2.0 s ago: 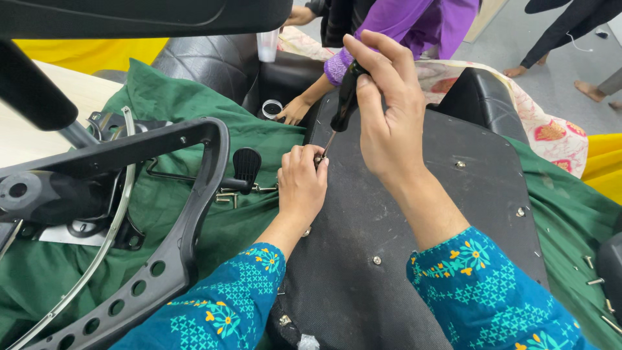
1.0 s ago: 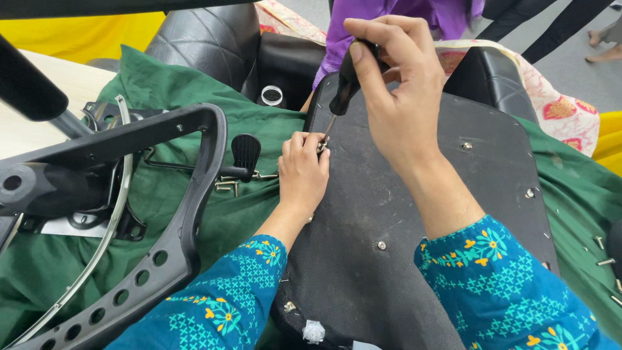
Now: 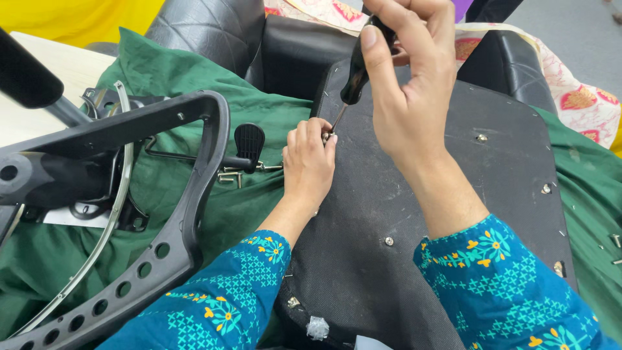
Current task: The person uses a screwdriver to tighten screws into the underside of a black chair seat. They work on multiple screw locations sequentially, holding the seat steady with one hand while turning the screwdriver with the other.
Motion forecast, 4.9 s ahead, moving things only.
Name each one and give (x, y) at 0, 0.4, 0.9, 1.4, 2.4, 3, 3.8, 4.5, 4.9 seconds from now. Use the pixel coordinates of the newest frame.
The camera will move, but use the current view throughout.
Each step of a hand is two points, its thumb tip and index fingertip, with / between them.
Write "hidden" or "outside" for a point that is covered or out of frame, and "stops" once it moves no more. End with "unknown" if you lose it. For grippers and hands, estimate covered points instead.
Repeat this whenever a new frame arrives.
right hand: (370, 30)/(366, 4) (357, 37)/(358, 15) (355, 34)/(357, 8) (363, 30)/outside (372, 30)/(351, 0) (382, 23)/outside (365, 36)/outside (370, 27)/outside (367, 21)/outside

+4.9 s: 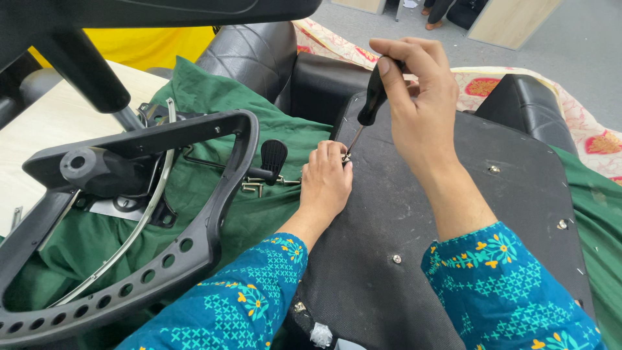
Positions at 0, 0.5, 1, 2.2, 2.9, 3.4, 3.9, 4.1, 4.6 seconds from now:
right hand: (385, 61)/(376, 43) (384, 65)/(377, 40) (379, 63)/(374, 35) (385, 63)/(377, 36) (384, 61)/(375, 38) (385, 59)/(378, 36) (372, 60)/(368, 41) (383, 58)/(373, 29) (390, 61)/(377, 33)

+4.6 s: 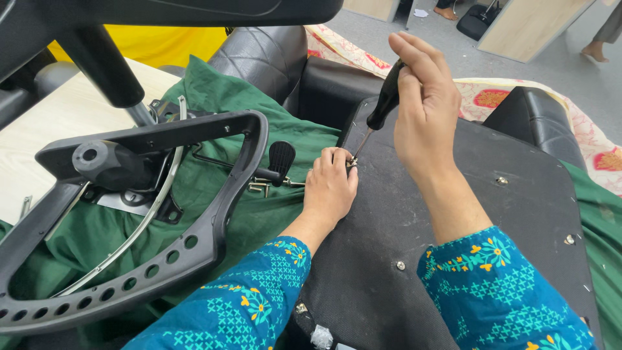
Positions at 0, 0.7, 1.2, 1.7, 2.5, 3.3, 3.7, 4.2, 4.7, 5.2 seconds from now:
left hand: (355, 171)/(347, 157) (360, 173)/(333, 148) (361, 174)/(331, 150) (359, 173)/(331, 150) (358, 173)/(330, 151) (358, 173)/(330, 151) (358, 173)/(330, 151) (357, 173)/(350, 152) stops
right hand: (403, 67)/(391, 39) (379, 67)/(381, 41) (385, 62)/(378, 42) (384, 64)/(381, 39) (389, 64)/(380, 38) (382, 67)/(382, 48) (377, 68)/(378, 45) (381, 65)/(376, 40) (395, 66)/(388, 38) (398, 72)/(390, 38)

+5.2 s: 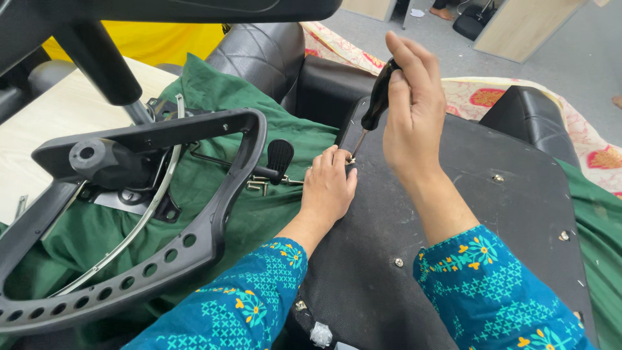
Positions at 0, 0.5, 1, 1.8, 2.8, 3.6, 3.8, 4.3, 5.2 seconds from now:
right hand: (396, 71)/(388, 37) (394, 60)/(391, 38) (375, 63)/(383, 34) (401, 67)/(401, 28) (380, 67)/(375, 39) (386, 63)/(379, 40) (379, 61)/(375, 38) (378, 66)/(377, 43) (384, 66)/(377, 46)

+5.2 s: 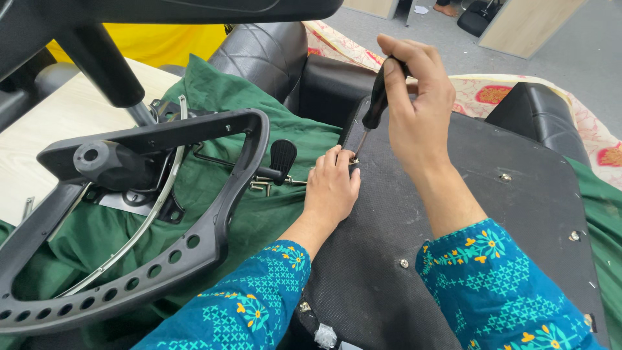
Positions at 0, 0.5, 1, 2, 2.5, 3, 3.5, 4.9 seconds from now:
black-handled screwdriver: (376, 108) (377, 108) (383, 111) (388, 110) stops
right hand: (392, 65)/(384, 44) (387, 68)/(386, 46) (396, 67)/(390, 42) (408, 73)/(400, 43) (389, 74)/(389, 56) (403, 71)/(404, 55) (403, 72)/(406, 50) (412, 74)/(405, 53)

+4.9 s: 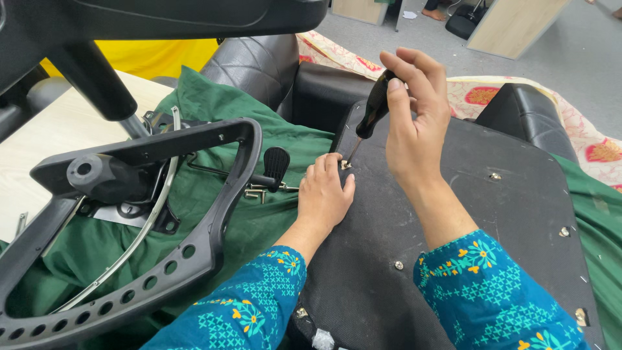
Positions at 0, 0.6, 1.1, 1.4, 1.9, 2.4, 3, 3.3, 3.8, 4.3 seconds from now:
right hand: (390, 78)/(382, 58) (395, 81)/(389, 58) (389, 81)/(383, 54) (385, 78)/(384, 53) (386, 78)/(380, 52) (383, 79)/(372, 57) (377, 79)/(365, 55) (360, 83)/(363, 63) (367, 80)/(366, 58) (371, 79)/(364, 54)

